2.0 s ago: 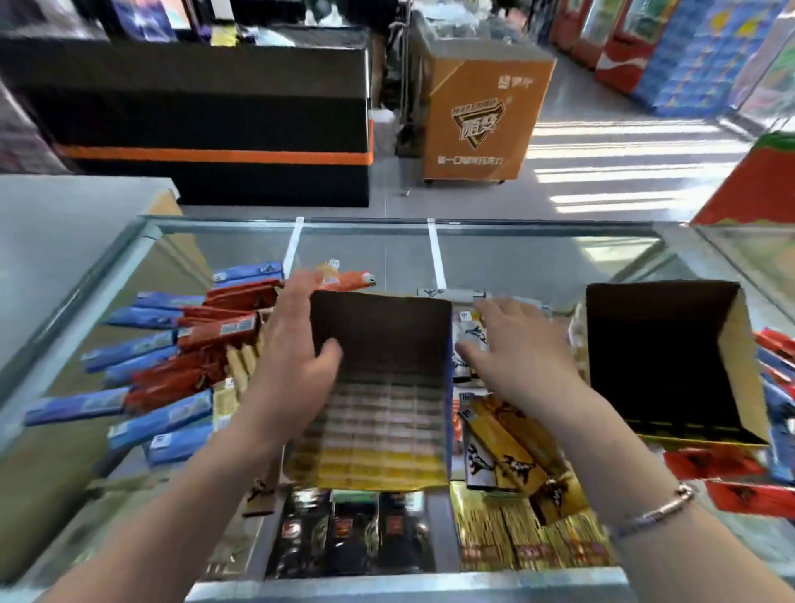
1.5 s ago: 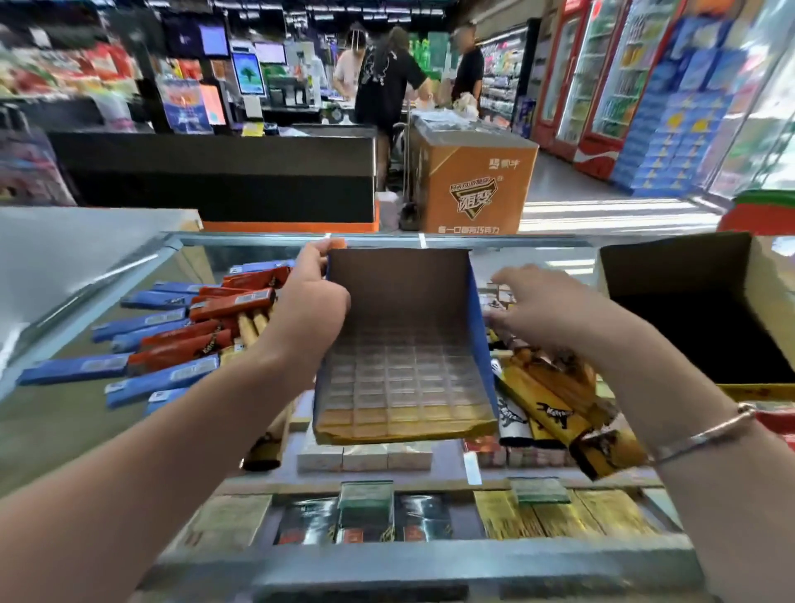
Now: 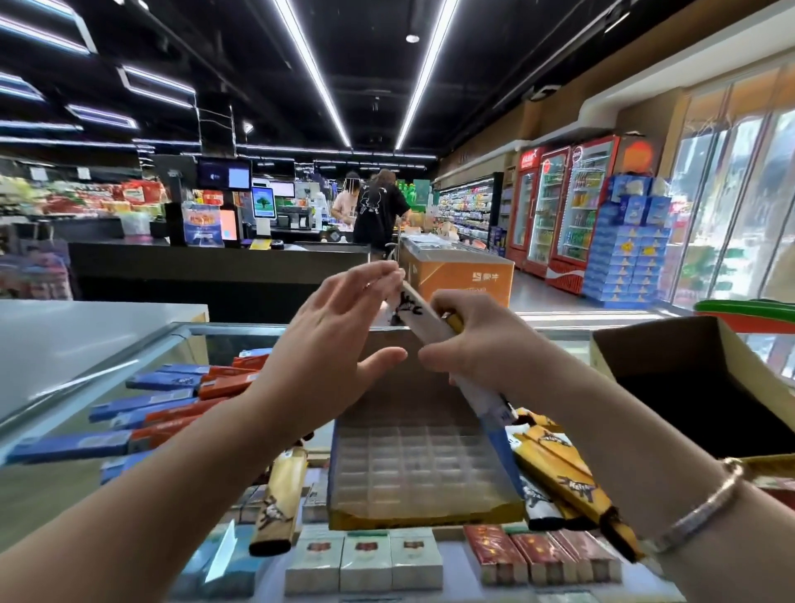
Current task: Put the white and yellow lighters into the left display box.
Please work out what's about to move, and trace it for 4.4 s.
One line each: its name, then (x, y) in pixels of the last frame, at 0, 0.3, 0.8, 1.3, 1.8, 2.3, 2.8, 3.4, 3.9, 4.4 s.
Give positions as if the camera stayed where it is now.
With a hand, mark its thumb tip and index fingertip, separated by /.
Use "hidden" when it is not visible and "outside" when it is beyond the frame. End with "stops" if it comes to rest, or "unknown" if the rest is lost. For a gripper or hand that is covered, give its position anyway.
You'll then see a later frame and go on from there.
white lighter: (422, 318) (407, 369) (375, 325) (365, 352) (352, 373) (355, 373) (356, 379) (358, 387) hidden hidden
white lighter: hidden hidden hidden (435, 401) (454, 388) (451, 388) (422, 376) (408, 349) (412, 348) (392, 359)
white lighter: hidden hidden hidden hidden hidden hidden (444, 407) (466, 393) (460, 386) (469, 376)
yellow lighter: (455, 322) (439, 361) (443, 361) (442, 374) (467, 355) (467, 351) (464, 387) (487, 384) (476, 343) (486, 336)
left hand: (407, 353)/(404, 266) (404, 373)/(408, 348) (396, 351)/(388, 303) (378, 351)/(386, 316) (364, 338)/(368, 333) (357, 342)/(366, 319) (422, 358)/(437, 328) (385, 329)/(381, 327) (419, 357)/(429, 334) (397, 363)/(393, 344)
right hand: (408, 356)/(416, 338) (388, 402)/(399, 364) (392, 377)/(403, 342) (399, 392)/(399, 358) (412, 365)/(423, 337) (407, 364)/(428, 324) (395, 381)/(405, 335) (427, 355)/(438, 334) (419, 338)/(422, 321) (437, 335)/(442, 321)

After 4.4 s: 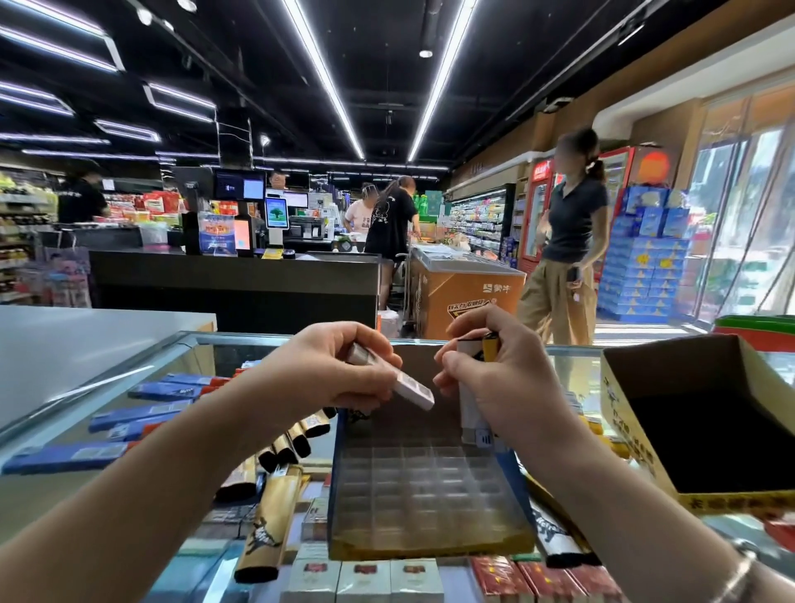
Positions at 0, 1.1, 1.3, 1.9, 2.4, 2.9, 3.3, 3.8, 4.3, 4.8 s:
white lighter: (393, 377) (362, 390) (360, 391) (360, 391) hidden hidden hidden hidden hidden hidden
white lighter: (473, 395) (468, 403) (468, 404) (446, 400) (452, 350) (377, 408) (375, 417) (355, 414) hidden hidden
yellow lighter: (491, 354) (484, 362) (482, 366) (493, 400) (507, 388) (474, 413) (495, 400) (491, 401) (479, 370) (463, 350)
left hand: (398, 381)/(395, 360) (369, 361)/(381, 348) (366, 359)/(378, 348) (382, 389)/(379, 325) (430, 355)/(419, 323) (397, 353)/(417, 353) (384, 377)/(395, 371) (374, 380)/(379, 378) (460, 414)/(450, 357) (422, 411)/(463, 387)
right hand: (440, 351)/(445, 338) (433, 362)/(437, 350) (432, 364)/(435, 348) (435, 339)/(437, 338) (476, 315)/(481, 331) (414, 364)/(413, 361) (446, 345)/(444, 345) (443, 345)/(441, 345) (501, 290)/(462, 330) (495, 294)/(441, 319)

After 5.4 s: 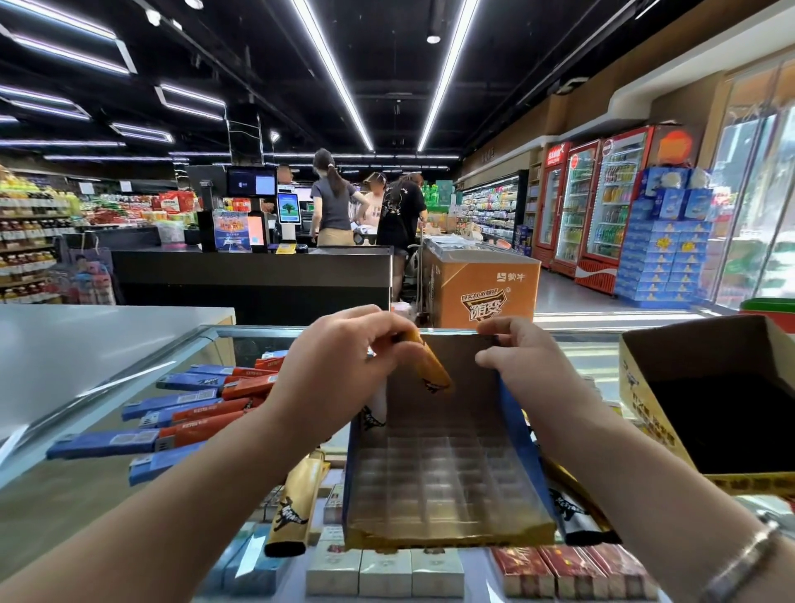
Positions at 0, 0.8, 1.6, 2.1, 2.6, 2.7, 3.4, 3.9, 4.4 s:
blue and yellow display box with slotted tray: (443, 441) (429, 439) (432, 433) (441, 434) (441, 433) (440, 433) (430, 432) (449, 437) (449, 437)
yellow lighter: (425, 361) (395, 374) (401, 368) stops
white lighter: (574, 512) (574, 512) (574, 512) (574, 512) (561, 503) (565, 506) (553, 462) (493, 367) (428, 386)
yellow lighter: hidden hidden hidden hidden hidden hidden hidden (536, 397) (488, 432)
yellow lighter: hidden hidden hidden hidden hidden hidden hidden (529, 338) (482, 367)
left hand: (429, 349)/(425, 335) (402, 346)/(408, 338) (401, 392)/(413, 325) (396, 381)/(401, 311) (398, 379)/(401, 311) (398, 380)/(401, 310) (399, 374)/(395, 308) (426, 372)/(415, 311) (436, 370)/(436, 343)
right hand: (471, 351)/(467, 324) (476, 356)/(462, 325) (488, 364)/(459, 330) (552, 469)/(570, 440) (506, 447)/(511, 419) (505, 459)/(507, 418) (505, 445)/(491, 396) (481, 322)/(506, 290) (429, 354)/(449, 324)

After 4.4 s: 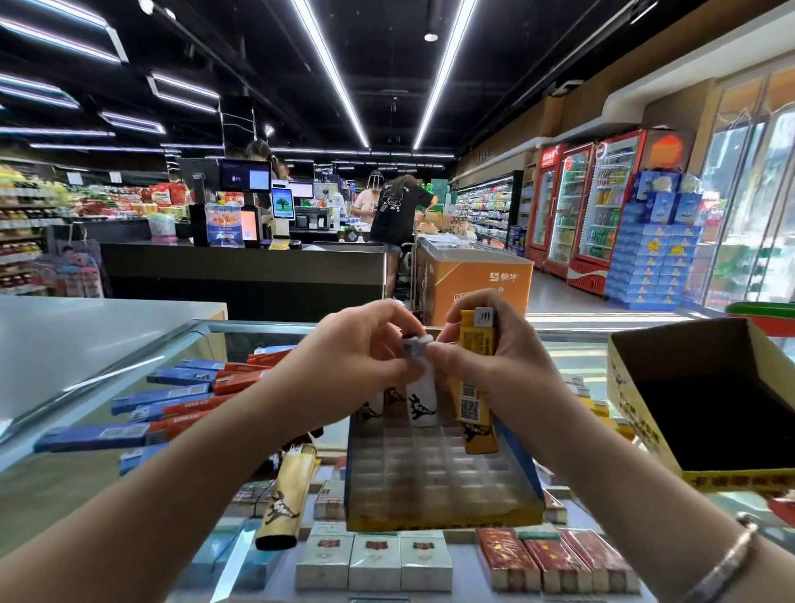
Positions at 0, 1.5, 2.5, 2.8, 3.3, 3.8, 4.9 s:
white lighter: (421, 383) hidden hidden hidden hidden hidden (376, 399)
yellow lighter: (479, 429) (463, 388) (400, 372) stops
yellow lighter: hidden hidden (490, 378) (490, 379) (493, 376) (488, 362) (422, 315)
yellow lighter: (475, 366) (503, 358) (514, 360) stops
left hand: (429, 368)/(430, 341) (460, 370)/(442, 345) (413, 348)/(425, 328) (410, 348)/(413, 326) (406, 353)/(417, 320) (416, 374)/(421, 319) (413, 311)/(406, 286)
right hand: (423, 352)/(442, 323) (455, 341)/(471, 310) (478, 331)/(490, 306) (475, 337)/(488, 309) (477, 339)/(486, 307) (465, 336)/(465, 305) (496, 294)/(478, 314)

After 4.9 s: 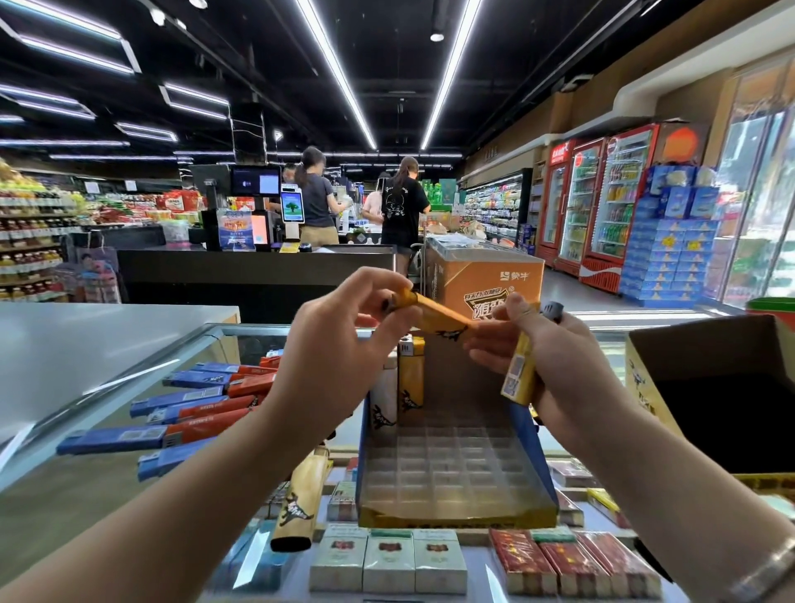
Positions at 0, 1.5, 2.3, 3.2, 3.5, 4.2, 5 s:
yellow lighter: (432, 316) (412, 382) hidden (415, 397) hidden hidden hidden
yellow lighter: (527, 357) (530, 338) (462, 369) (411, 326) (413, 363) (412, 385) (406, 381)
left hand: (423, 312)/(416, 287) (426, 370)/(433, 323) (472, 381)/(470, 321) (428, 342)/(419, 322) (441, 350)/(422, 353) (431, 362)/(411, 342) (421, 381)/(430, 342)
right hand: (507, 294)/(489, 314) (543, 257)/(517, 308) (443, 343)/(446, 326) (464, 339)/(471, 333) (462, 340)/(471, 335) (460, 345)/(466, 337) (559, 380)/(551, 378)

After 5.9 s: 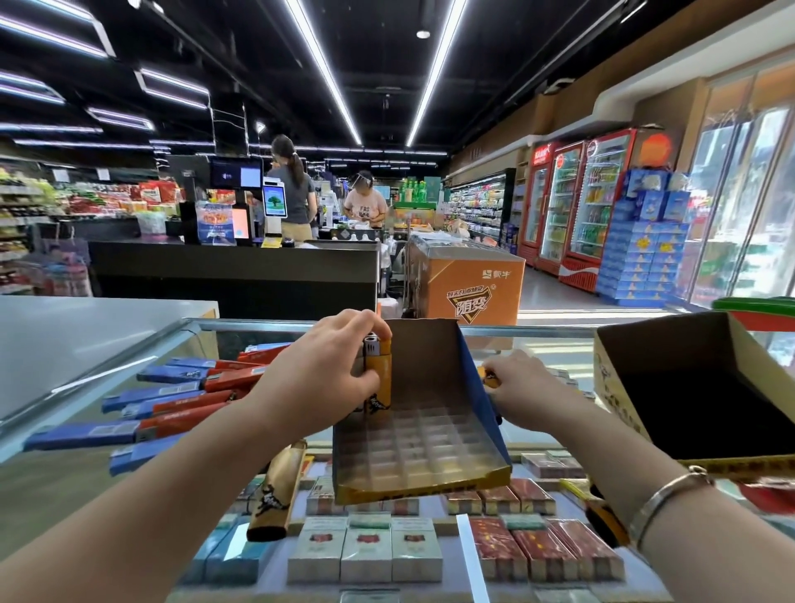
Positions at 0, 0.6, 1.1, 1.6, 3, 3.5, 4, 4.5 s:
blue and yellow display box with slotted tray: (420, 413) (423, 414) (436, 420) (435, 430) stops
white lighter: hidden (534, 430) (506, 318) (435, 387) (367, 405) stops
yellow lighter: (489, 377) (497, 381) (524, 296) (444, 342) (456, 341) (441, 364) (405, 370) (398, 397)
yellow lighter: hidden hidden (549, 298) (467, 349) (480, 347) (463, 351) (520, 342) (513, 344)
left hand: (386, 365)/(393, 332) (390, 369)/(400, 340) (410, 378)/(421, 339) (425, 343)/(436, 325) (415, 331)/(419, 297) (421, 342)/(431, 316) (410, 347)/(423, 312) (407, 371)/(412, 357)
right hand: (473, 385)/(480, 388) (480, 420)/(488, 400) (485, 309)/(492, 293) (411, 379)/(417, 357) (425, 366)/(425, 352) (416, 355)/(417, 382) (493, 287)/(478, 310) (490, 288)/(467, 312)

